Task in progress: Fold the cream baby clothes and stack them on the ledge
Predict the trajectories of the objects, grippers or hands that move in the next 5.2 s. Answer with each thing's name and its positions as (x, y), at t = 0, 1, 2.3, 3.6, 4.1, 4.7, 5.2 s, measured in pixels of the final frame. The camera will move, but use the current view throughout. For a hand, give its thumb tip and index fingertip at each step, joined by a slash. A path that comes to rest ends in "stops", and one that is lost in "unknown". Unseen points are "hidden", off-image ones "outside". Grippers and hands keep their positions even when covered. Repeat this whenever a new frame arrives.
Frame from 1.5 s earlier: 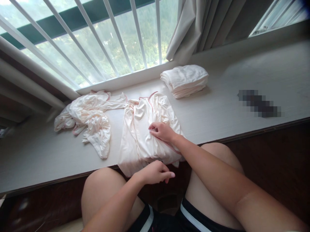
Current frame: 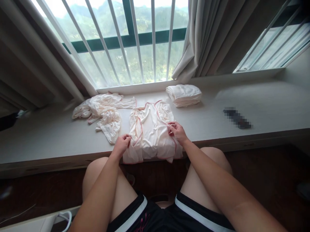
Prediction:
left hand: (133, 138)/(133, 139) (140, 132)/(139, 136) (144, 135)/(142, 126) (148, 132)/(147, 136) (149, 135)/(149, 136) (152, 130)/(150, 131) (150, 130)/(148, 131)
right hand: (168, 126)/(168, 125) (165, 128)/(164, 123) (163, 132)/(159, 129) (150, 132)/(151, 131) (151, 137)/(154, 137) (152, 132)/(153, 133) (152, 133)/(153, 133)

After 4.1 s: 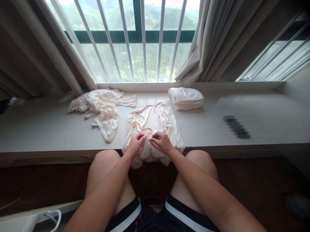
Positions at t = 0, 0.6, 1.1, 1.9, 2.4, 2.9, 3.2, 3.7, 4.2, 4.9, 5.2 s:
left hand: (147, 136)/(147, 138) (150, 132)/(149, 132) (149, 131)/(147, 132) (153, 136)/(154, 133) (153, 134)/(153, 133) (154, 135)/(155, 133) (155, 136)/(156, 134) (154, 135)/(155, 133) (155, 135)/(154, 133) (153, 135)/(152, 138) (152, 136)/(153, 139)
right hand: (149, 139)/(152, 139) (150, 134)/(151, 134) (150, 134)/(151, 135) (153, 136)/(155, 136) stops

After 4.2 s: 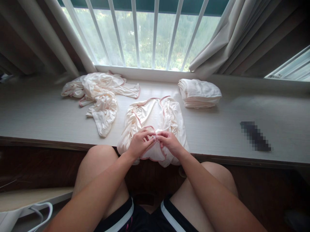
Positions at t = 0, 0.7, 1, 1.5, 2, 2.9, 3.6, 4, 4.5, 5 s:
left hand: (156, 138)/(156, 135) (154, 137)/(152, 140) (153, 138)/(153, 141) (144, 143)/(142, 141) (136, 142)/(135, 142) (137, 143)/(133, 143) (142, 128)/(142, 127) (136, 123)/(137, 120) (139, 127)/(139, 127) (144, 137)/(139, 141)
right hand: (156, 137)/(155, 139) (155, 139)/(155, 140) (156, 139)/(157, 139) (163, 145)/(166, 143) (173, 141)/(175, 142) (182, 143)/(184, 143) (165, 136)/(165, 135) (163, 135)/(163, 136) (160, 140)/(161, 142) (161, 143)/(163, 143)

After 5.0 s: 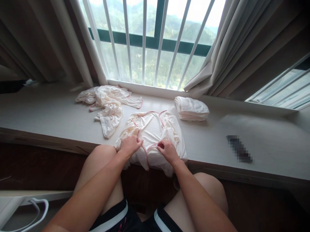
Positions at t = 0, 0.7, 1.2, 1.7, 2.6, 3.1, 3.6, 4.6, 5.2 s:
left hand: (143, 140)/(138, 143) (145, 138)/(144, 139) (145, 135)/(144, 131) (144, 133)/(143, 130) (145, 137)/(145, 133) (146, 136)/(146, 137) (148, 137)/(148, 135) stops
right hand: (157, 147)/(159, 147) (156, 141)/(156, 141) (147, 138)/(147, 137) (145, 138)/(146, 137) (146, 138)/(147, 138) (146, 138)/(147, 137) (148, 137)/(148, 137) stops

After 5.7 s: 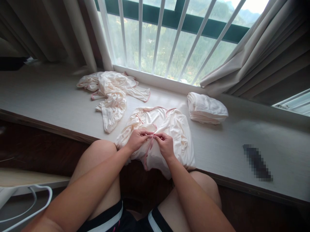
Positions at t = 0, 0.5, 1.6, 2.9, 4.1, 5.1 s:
left hand: (154, 136)/(154, 133) (154, 138)/(154, 134) (156, 138)/(157, 136) (156, 139)/(156, 139) (143, 143)/(141, 141) (148, 143)/(142, 145)
right hand: (154, 136)/(153, 136) (153, 136)/(153, 137) (158, 139)/(158, 139) (160, 140)/(159, 142) (169, 148)/(169, 148) (173, 149)/(173, 149)

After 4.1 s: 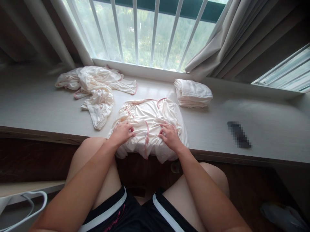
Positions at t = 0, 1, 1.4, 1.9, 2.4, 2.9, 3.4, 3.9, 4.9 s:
cream baby garment with pink trim: (148, 128) (152, 127) (154, 125) (157, 123) (155, 124) (155, 126) (156, 124) (155, 123) (155, 126)
left hand: (135, 134)/(133, 133) (139, 133)/(133, 136) (144, 127)/(145, 124) (145, 125)/(144, 124) unknown
right hand: (160, 135)/(160, 135) (163, 135)/(164, 135) (156, 126)/(157, 124) (154, 123)/(152, 120) (155, 120)/(156, 119) (155, 127)/(154, 124) (148, 127)/(147, 124) (145, 123)/(145, 122) (150, 127)/(150, 128)

